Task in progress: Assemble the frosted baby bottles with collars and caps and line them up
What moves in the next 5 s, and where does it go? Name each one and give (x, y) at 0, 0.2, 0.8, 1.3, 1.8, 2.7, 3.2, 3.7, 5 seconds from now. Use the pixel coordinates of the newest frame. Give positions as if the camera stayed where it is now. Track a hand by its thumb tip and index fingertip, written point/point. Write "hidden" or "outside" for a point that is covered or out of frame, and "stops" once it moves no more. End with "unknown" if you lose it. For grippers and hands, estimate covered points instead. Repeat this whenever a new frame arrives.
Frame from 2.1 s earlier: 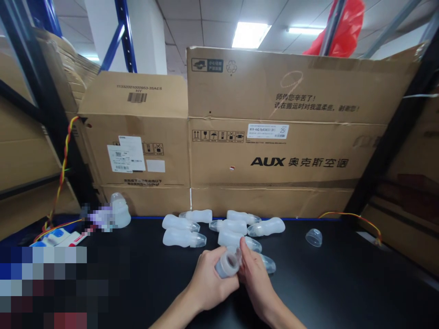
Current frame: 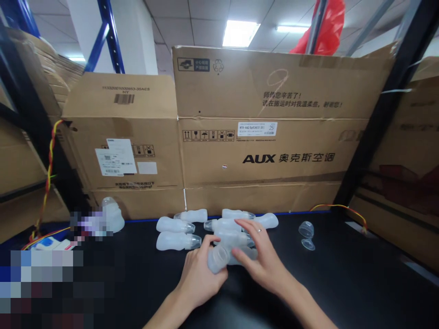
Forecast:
frosted baby bottle: (215, 260) (213, 260) (208, 251) (208, 251) (256, 225) (294, 230) stops
translucent collar ring: (222, 253) (226, 248) (290, 232) (301, 228) (301, 228) (301, 228) (301, 228) hidden hidden
frosted baby bottle: (237, 257) (237, 257) (237, 257) (237, 257) (237, 257) (227, 265) (226, 273) (235, 277) (216, 271)
frosted baby bottle: (233, 241) (233, 241) (233, 241) (233, 241) (233, 241) (223, 241) (219, 247) (223, 252) (213, 248)
clear dome cap: (249, 241) (249, 241) (249, 241) (249, 241) (245, 241) (237, 241) (235, 249) (238, 246) hidden
left hand: (220, 267)/(220, 244) (221, 266)/(221, 243) (223, 252)/(216, 249) (223, 260)/(212, 235) (232, 288)/(223, 235) (226, 277)/(224, 238) (216, 283)/(222, 240) (218, 289)/(226, 249) (210, 282)/(219, 240)
right hand: (236, 248)/(235, 224) (231, 255)/(230, 233) (290, 234)/(291, 228) (282, 218)/(283, 211) (259, 226)/(262, 210) (232, 244)/(235, 230) (225, 249)/(230, 247) (225, 245)/(230, 247) (252, 228)/(252, 224)

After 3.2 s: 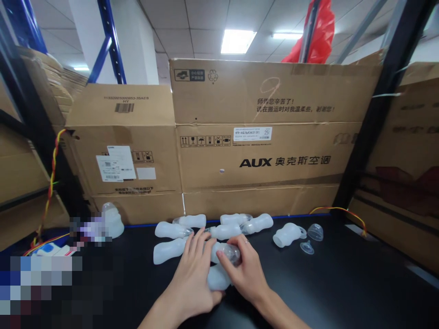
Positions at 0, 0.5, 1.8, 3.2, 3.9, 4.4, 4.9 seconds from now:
frosted baby bottle: (218, 277) (227, 281) (209, 276) (230, 274) (209, 262) (214, 269) (221, 271)
frosted baby bottle: (215, 252) (219, 257) (211, 253) (226, 252) (206, 240) (214, 248) (221, 251)
clear dome cap: (232, 254) (234, 251) hidden (325, 277) stops
clear bottle nipple: hidden hidden (227, 250) (240, 242) (246, 242) (251, 243) (251, 243)
clear bottle nipple: hidden hidden (231, 271) hidden hidden (256, 257) (256, 257)
translucent collar ring: hidden hidden (220, 252) (233, 243) (214, 235) (222, 245) (229, 245)
translucent collar ring: hidden hidden (226, 273) (240, 266) (219, 258) hidden hidden
left hand: (214, 289)/(220, 245) (216, 295)/(224, 254) (207, 288)/(217, 245) (233, 292)/(229, 242) (209, 271)/(210, 232) (215, 276)/(221, 241) (222, 279)/(225, 243)
right hand: (222, 254)/(228, 252) (223, 250)/(228, 252) (250, 232)/(250, 228) (243, 233)/(250, 260) (258, 223)/(272, 233) (221, 247)/(224, 241) (222, 244)/(226, 244)

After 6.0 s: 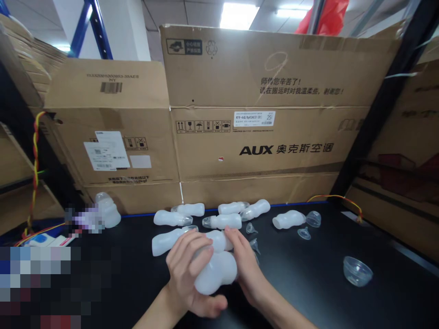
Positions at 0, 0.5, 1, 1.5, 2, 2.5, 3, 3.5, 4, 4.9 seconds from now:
frosted baby bottle: (215, 272) (215, 256) (215, 256) (215, 247) (214, 252) (210, 257) (213, 254) (213, 255) (211, 257) (214, 257)
frosted baby bottle: (214, 241) (216, 230) (209, 233) (215, 225) (211, 229) (205, 239) (212, 230) (208, 234) (207, 233) (215, 229)
translucent collar ring: (228, 239) (237, 232) (231, 235) (234, 229) (233, 234) (228, 240) (233, 235) (228, 236) (226, 237) (236, 231)
left hand: (228, 296)/(216, 254) (217, 253)/(210, 222) (204, 227)/(200, 222) (200, 228)/(199, 215) (210, 232)/(198, 212) (196, 226)/(195, 236) (212, 247)/(204, 216) (209, 234)/(210, 229) (208, 229)/(208, 228) (209, 233)/(201, 213)
right hand: (227, 228)/(225, 240) (236, 227)/(233, 234) (230, 230)/(226, 234) (234, 224)/(231, 231) (232, 228)/(228, 236) (227, 234)/(223, 240) (230, 225)/(228, 239) (228, 231)/(225, 236) (225, 235)/(223, 236) (235, 224)/(231, 232)

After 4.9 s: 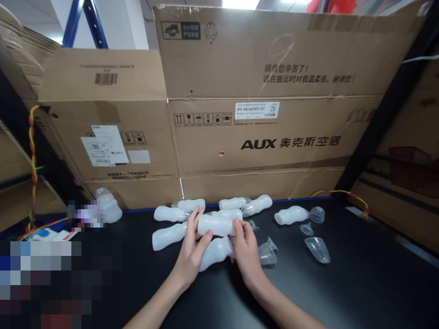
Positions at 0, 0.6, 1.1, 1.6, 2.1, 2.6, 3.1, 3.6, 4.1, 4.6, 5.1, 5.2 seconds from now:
frosted baby bottle: (214, 253) (199, 240) (202, 243) (229, 266) (287, 248) (328, 235) (321, 235) (323, 232) stops
frosted baby bottle: (215, 225) (196, 218) (201, 221) (226, 238) (278, 223) (317, 212) (312, 214) (277, 204) stops
translucent collar ring: (237, 227) (266, 202) (268, 209) (269, 214) stops
translucent collar ring: (231, 246) hidden hidden (283, 224) stops
frosted baby bottle: (260, 204) (260, 204) (260, 204) (260, 204) (260, 204) (260, 204) (260, 204) (260, 204) (260, 204) (260, 201) (255, 200) (249, 200)
clear dome cap: (248, 210) (248, 210) (248, 210) (248, 210) (248, 210) (248, 210) (248, 210) (248, 210) (248, 210) (247, 211) (242, 217) (240, 219)
left hand: (209, 229)/(201, 209) (187, 211)/(196, 216) (190, 214)/(196, 214) (215, 238)/(221, 235) (236, 253)/(237, 254) (238, 257)/(239, 261) (238, 260)/(239, 263) (233, 258)/(236, 262) (218, 245)/(222, 250) (219, 246)/(222, 251) (219, 246)/(222, 249) (218, 246)/(222, 240)
right hand: (235, 220)/(231, 227) (261, 201)/(265, 198) (254, 214)/(249, 205) (228, 235)/(234, 217) unknown

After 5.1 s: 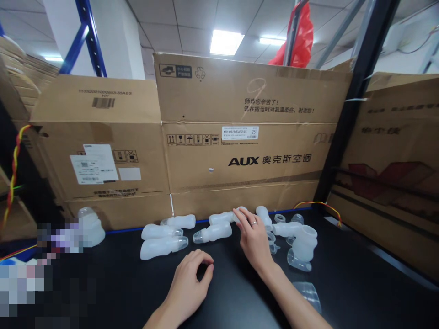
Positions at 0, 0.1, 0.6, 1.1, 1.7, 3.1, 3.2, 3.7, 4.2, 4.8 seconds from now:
frosted baby bottle: (241, 215) (234, 215) (198, 251) (212, 267) (184, 258) (179, 258) (180, 256) (180, 254) (184, 255) (176, 262)
frosted baby bottle: (218, 231) (218, 231) (218, 231) (218, 231) (218, 231) (222, 251) (224, 249) (225, 244) (229, 246) (231, 248)
clear dome cap: (231, 232) (229, 234) (220, 245) (233, 252) (244, 228) (280, 282) stops
clear dome cap: (200, 237) (200, 237) (200, 237) (200, 237) (200, 237) (211, 246) (214, 244) (215, 233) (210, 247) (208, 235)
clear bottle nipple: hidden hidden hidden hidden (208, 242) (187, 236) (190, 236) (189, 242) (198, 244) (205, 263)
translucent collar ring: hidden hidden hidden (225, 258) (203, 246) (185, 243) (186, 243) (184, 247) (192, 251) (198, 266)
left hand: (210, 265)/(213, 267) (209, 264)/(213, 258) (203, 258)/(209, 242) (223, 272)/(221, 251) (204, 256)/(200, 244) (190, 241)/(192, 240) (192, 242)/(194, 239) (190, 241)/(194, 241) (198, 246)/(200, 246) (211, 270)/(207, 260)
right hand: (243, 224)/(235, 211) (241, 225)/(235, 212) (220, 251)/(218, 243) (224, 240)/(224, 257) (246, 225)/(248, 219) (211, 251)/(210, 240) (212, 248)/(211, 237) (215, 248)/(213, 230) (219, 247)/(218, 237) (220, 243)/(220, 253)

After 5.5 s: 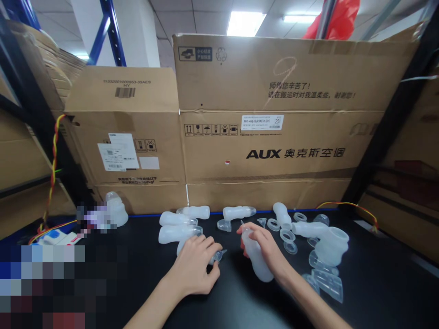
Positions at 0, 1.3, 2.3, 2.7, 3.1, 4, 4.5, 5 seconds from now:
frosted baby bottle: (192, 249) (191, 250) (189, 252) (204, 246) (201, 249) (202, 244) (205, 246) (206, 243)
frosted baby bottle: (258, 257) (255, 249) (263, 255) (255, 244) (248, 243) (248, 247) stops
clear bottle nipple: (220, 255) (220, 259) (226, 269) stops
clear bottle nipple: hidden (240, 238) (229, 250) stops
translucent collar ring: (213, 258) (213, 260) (212, 248) (211, 242) (202, 232) (206, 236) stops
left hand: (214, 264)/(221, 255) (210, 271)/(221, 259) (220, 257)/(214, 258) (212, 249)/(217, 232) (207, 233)/(210, 234) (216, 240)/(209, 246) (209, 236)/(208, 246) (218, 242)/(209, 247)
right hand: (247, 232)/(239, 235) (244, 246)/(241, 248) (232, 250)/(245, 257) (242, 242)/(244, 230) (242, 231)/(248, 227) (247, 230)/(248, 219) (246, 230)/(248, 214) (251, 227)/(247, 214)

